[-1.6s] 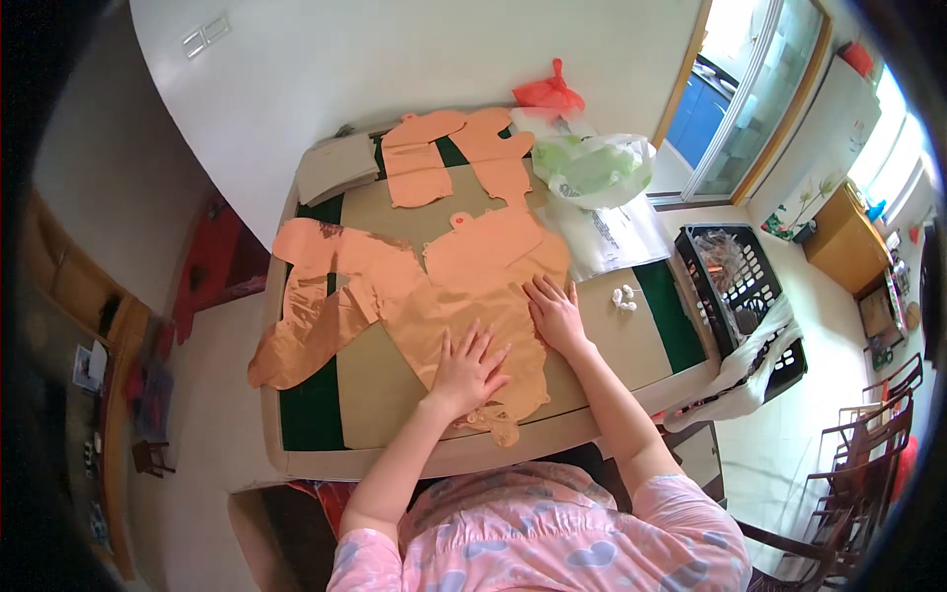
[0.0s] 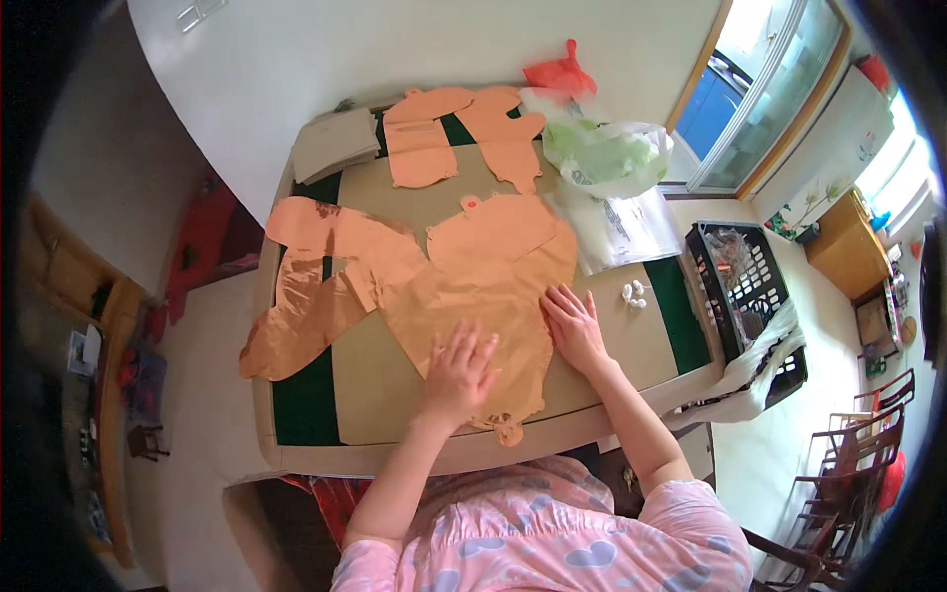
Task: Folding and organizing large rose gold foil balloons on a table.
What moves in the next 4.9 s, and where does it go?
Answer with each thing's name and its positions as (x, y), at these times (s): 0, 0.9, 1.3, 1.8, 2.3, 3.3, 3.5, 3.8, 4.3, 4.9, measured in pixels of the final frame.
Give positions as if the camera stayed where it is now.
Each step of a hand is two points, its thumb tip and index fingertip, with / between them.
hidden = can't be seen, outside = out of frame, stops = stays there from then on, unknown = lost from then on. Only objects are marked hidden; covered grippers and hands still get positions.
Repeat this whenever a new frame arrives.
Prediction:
left hand: (491, 374)/(485, 341) (491, 358)/(487, 325) (493, 365)/(491, 334) (493, 366)/(490, 337) (498, 297)/(490, 271) (499, 294)/(480, 260) (496, 293)/(477, 260) (507, 291)/(494, 266) (495, 294)/(487, 276) (499, 291)/(479, 259)
right hand: (549, 321)/(543, 301) (550, 321)/(544, 305) (553, 295)/(563, 286) (527, 326)/(519, 301) (520, 331)/(511, 310) (520, 210)/(533, 199) (499, 196)/(508, 177) (519, 203)/(531, 185) (505, 259)/(500, 227) (492, 249)/(499, 230)

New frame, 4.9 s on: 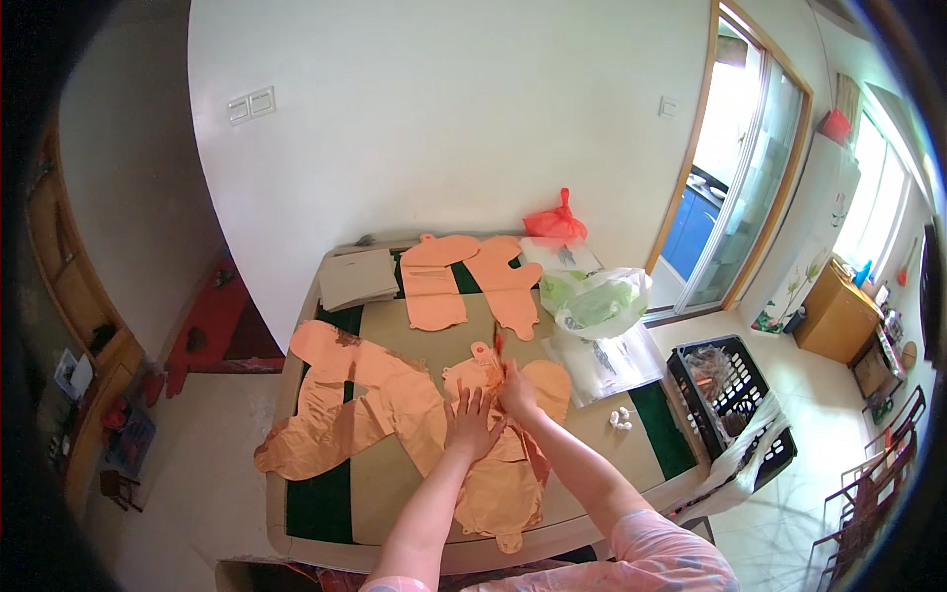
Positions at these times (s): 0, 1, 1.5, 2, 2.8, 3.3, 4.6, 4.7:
left hand: (503, 422)/(486, 393) (493, 395)/(488, 385) (491, 385)/(487, 364) (497, 412)/(491, 390) (502, 419)/(480, 388) (505, 410)/(494, 392) (496, 438)/(490, 417) (496, 438)/(490, 417)
right hand: (497, 385)/(504, 369) (507, 423)/(501, 398) (500, 428)/(497, 401) (534, 406)/(545, 394) (520, 416)/(519, 397) (511, 426)/(507, 401) (562, 492)/(534, 478) (563, 494)/(535, 481)

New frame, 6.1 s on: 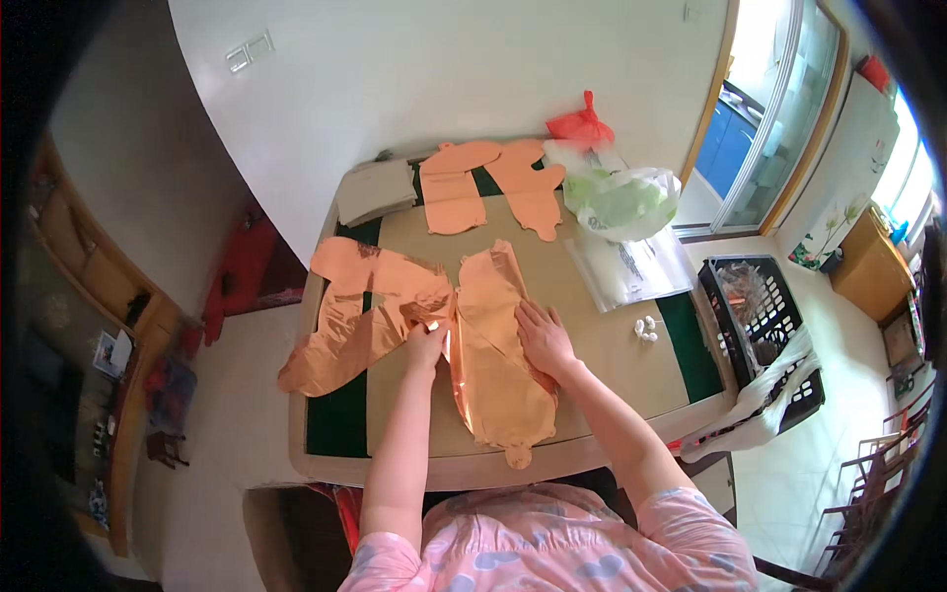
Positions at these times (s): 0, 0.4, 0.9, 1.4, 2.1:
left hand: (446, 324)/(441, 323) (482, 321)/(471, 306) (515, 339)/(508, 317) (509, 339)/(505, 319) (490, 342)/(471, 317)

